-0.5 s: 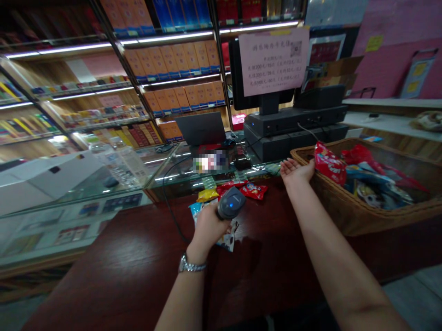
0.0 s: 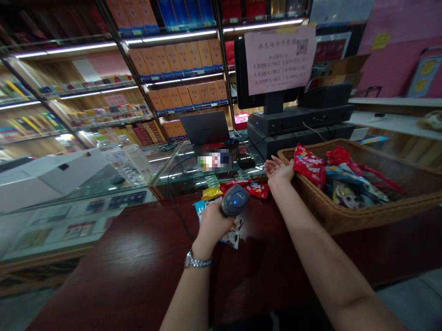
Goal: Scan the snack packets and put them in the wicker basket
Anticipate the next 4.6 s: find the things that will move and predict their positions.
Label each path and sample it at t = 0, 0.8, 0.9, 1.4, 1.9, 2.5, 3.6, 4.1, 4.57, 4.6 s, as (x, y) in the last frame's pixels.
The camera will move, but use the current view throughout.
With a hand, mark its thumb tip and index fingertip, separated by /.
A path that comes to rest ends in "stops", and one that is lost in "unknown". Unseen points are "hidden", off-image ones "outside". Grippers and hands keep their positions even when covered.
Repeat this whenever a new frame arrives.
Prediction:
red snack packet: (258, 189) (258, 196) (258, 193) (261, 181) (260, 181) (255, 186) (256, 182) (261, 172) (319, 156) (319, 156)
right hand: (291, 158)/(272, 157) (253, 199)/(261, 193) (253, 193)/(260, 187) (264, 173)/(254, 179) (264, 172)/(254, 179) (255, 179)/(247, 182) (252, 182)/(249, 180) (262, 169)/(258, 162) (300, 141)/(308, 128) (301, 142)/(310, 129)

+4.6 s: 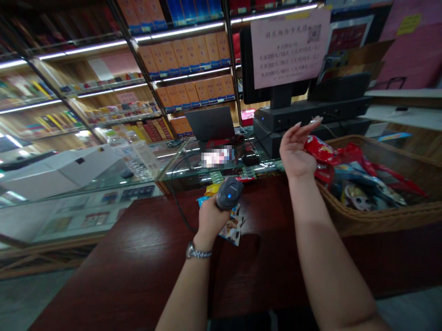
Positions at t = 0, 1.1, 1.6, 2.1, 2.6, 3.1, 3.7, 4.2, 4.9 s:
handheld barcode scanner: hidden (220, 190) (222, 190) (227, 191) (237, 198) (237, 198) (227, 191) (226, 190) (215, 186)
red snack packet: hidden (237, 187) (244, 196) (258, 182) (263, 175) (263, 175) (304, 138) (338, 163) (338, 163)
right hand: (309, 138)/(319, 124) (245, 185)/(241, 180) (245, 197)/(254, 188) (255, 184)/(258, 179) (265, 175)/(265, 172) (264, 175)/(264, 171) (301, 143)/(296, 131) (325, 147)/(344, 134) (221, 215)/(225, 198)

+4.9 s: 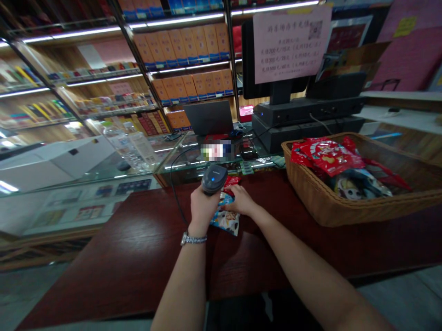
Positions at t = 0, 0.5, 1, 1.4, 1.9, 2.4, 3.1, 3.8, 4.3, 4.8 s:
handheld barcode scanner: (214, 178) (211, 179) (218, 181) (224, 185) (226, 185) (221, 182) (217, 181) (200, 179) (217, 189) (233, 193)
red snack packet: (231, 182) (231, 182) (231, 182) (231, 182) (231, 182) (231, 182) (231, 182) (229, 187) (237, 175) (244, 160)
blue snack packet: (225, 200) (238, 182) (244, 179) (243, 176) (246, 172) (298, 132) hidden hidden hidden hidden
left hand: (219, 189)/(217, 190) (218, 187)/(214, 187) (224, 191)/(221, 190) (230, 194)/(226, 190) (230, 196)/(228, 190) (225, 193)/(223, 192) (222, 191)/(218, 189) (208, 186)/(206, 187) (217, 200)/(218, 195) (228, 203)/(230, 198)
right hand: (219, 206)/(223, 191) (242, 179)/(240, 182) (242, 183)/(246, 177) (243, 181)/(246, 174) (245, 177)/(249, 171) (299, 138)/(291, 135) (299, 133)/(279, 130) (228, 191)/(233, 183) (238, 180)/(235, 171) (243, 164)/(243, 158)

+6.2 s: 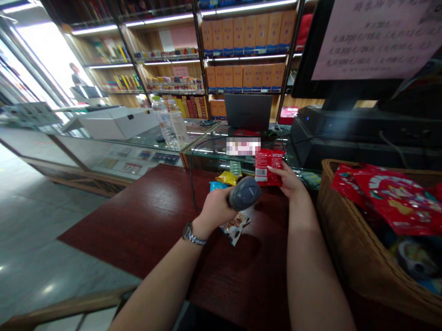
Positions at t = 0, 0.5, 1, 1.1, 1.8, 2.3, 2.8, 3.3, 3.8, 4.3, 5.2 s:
handheld barcode scanner: (244, 194) (244, 193) (242, 192) (243, 194) (223, 177) (219, 175) (220, 176) (221, 176) (223, 178) (235, 186) (233, 185)
red snack packet: (269, 166) (373, 174) (397, 188) stops
blue and white cow-print snack packet: (235, 224) (235, 224) (235, 224) (235, 224) (235, 224) (226, 222) (248, 195) (253, 190) (258, 171) (266, 165) (283, 143)
left hand: (237, 205)/(241, 200) (235, 204)/(239, 201) (234, 203)/(239, 200) (234, 205)/(239, 201) (226, 188)/(224, 185) (222, 187)/(219, 186) (223, 186)/(220, 185) (224, 187)/(222, 183) (226, 189)/(224, 184) (232, 199)/(234, 192) (230, 198)/(233, 194)
right hand: (268, 168)/(271, 161) (305, 163)/(302, 170) (327, 153)/(308, 154) (318, 151)/(304, 151) (242, 174)/(248, 181) (220, 232)/(223, 205) (245, 208)/(247, 187) (251, 192)/(253, 187) (254, 169)/(252, 169) (265, 162)/(261, 161) (293, 138)/(272, 141)

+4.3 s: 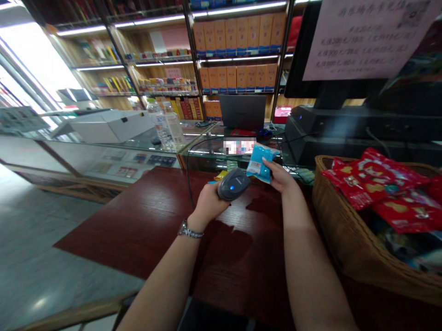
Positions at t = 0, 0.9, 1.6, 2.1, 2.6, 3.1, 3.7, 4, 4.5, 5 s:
handheld barcode scanner: (233, 185) (232, 184) (228, 184) (224, 181) (206, 171) (208, 171) (219, 178) (236, 189) stops
blue and white cow-print snack packet: (262, 163) (278, 141) (413, 162) (436, 220) stops
yellow snack packet: (221, 175) (221, 175) (221, 175) (221, 175) (221, 175) (228, 184) (241, 174) (245, 171) (246, 172) (249, 168)
left hand: (231, 197)/(233, 191) (228, 196)/(231, 192) (229, 194)/(229, 190) (227, 191)/(225, 187) (214, 181)/(210, 184) (214, 183)/(211, 181) (223, 188)/(221, 185) (231, 200)/(231, 196) stops
right hand: (262, 160)/(258, 160) (287, 136)/(267, 139) (369, 148)/(379, 144) (416, 127)/(403, 114) (236, 170)/(238, 180) (234, 190)/(236, 184) (241, 180)/(242, 171) (245, 182)/(247, 171) (246, 183)/(245, 172) (247, 178)/(249, 169)

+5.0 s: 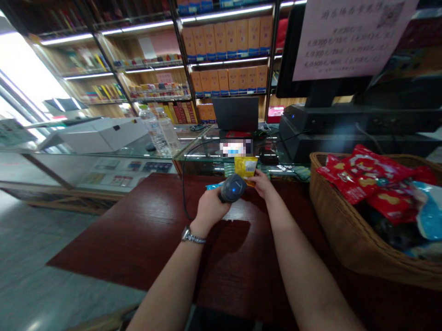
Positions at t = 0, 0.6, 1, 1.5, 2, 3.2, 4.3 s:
handheld barcode scanner: (232, 188) (236, 194) (235, 193) (204, 182) (199, 181) (238, 193) (233, 192)
yellow snack packet: (246, 169) (355, 114) (384, 153) (384, 153) (384, 153) (384, 153) hidden
blue snack packet: (213, 188) (213, 188) (213, 188) (213, 188) (215, 201) (261, 171) outside
left hand: (229, 199)/(230, 195) (232, 203)/(234, 198) (231, 202)/(232, 197) (206, 193)/(205, 191) (202, 192)/(199, 189) (235, 204)/(236, 198) (234, 202)/(233, 198)
right hand: (244, 179)/(246, 170) (360, 115)/(352, 97) (389, 120)/(382, 95) (232, 161)/(232, 166) (211, 203)/(219, 192) (261, 167)/(263, 163) outside

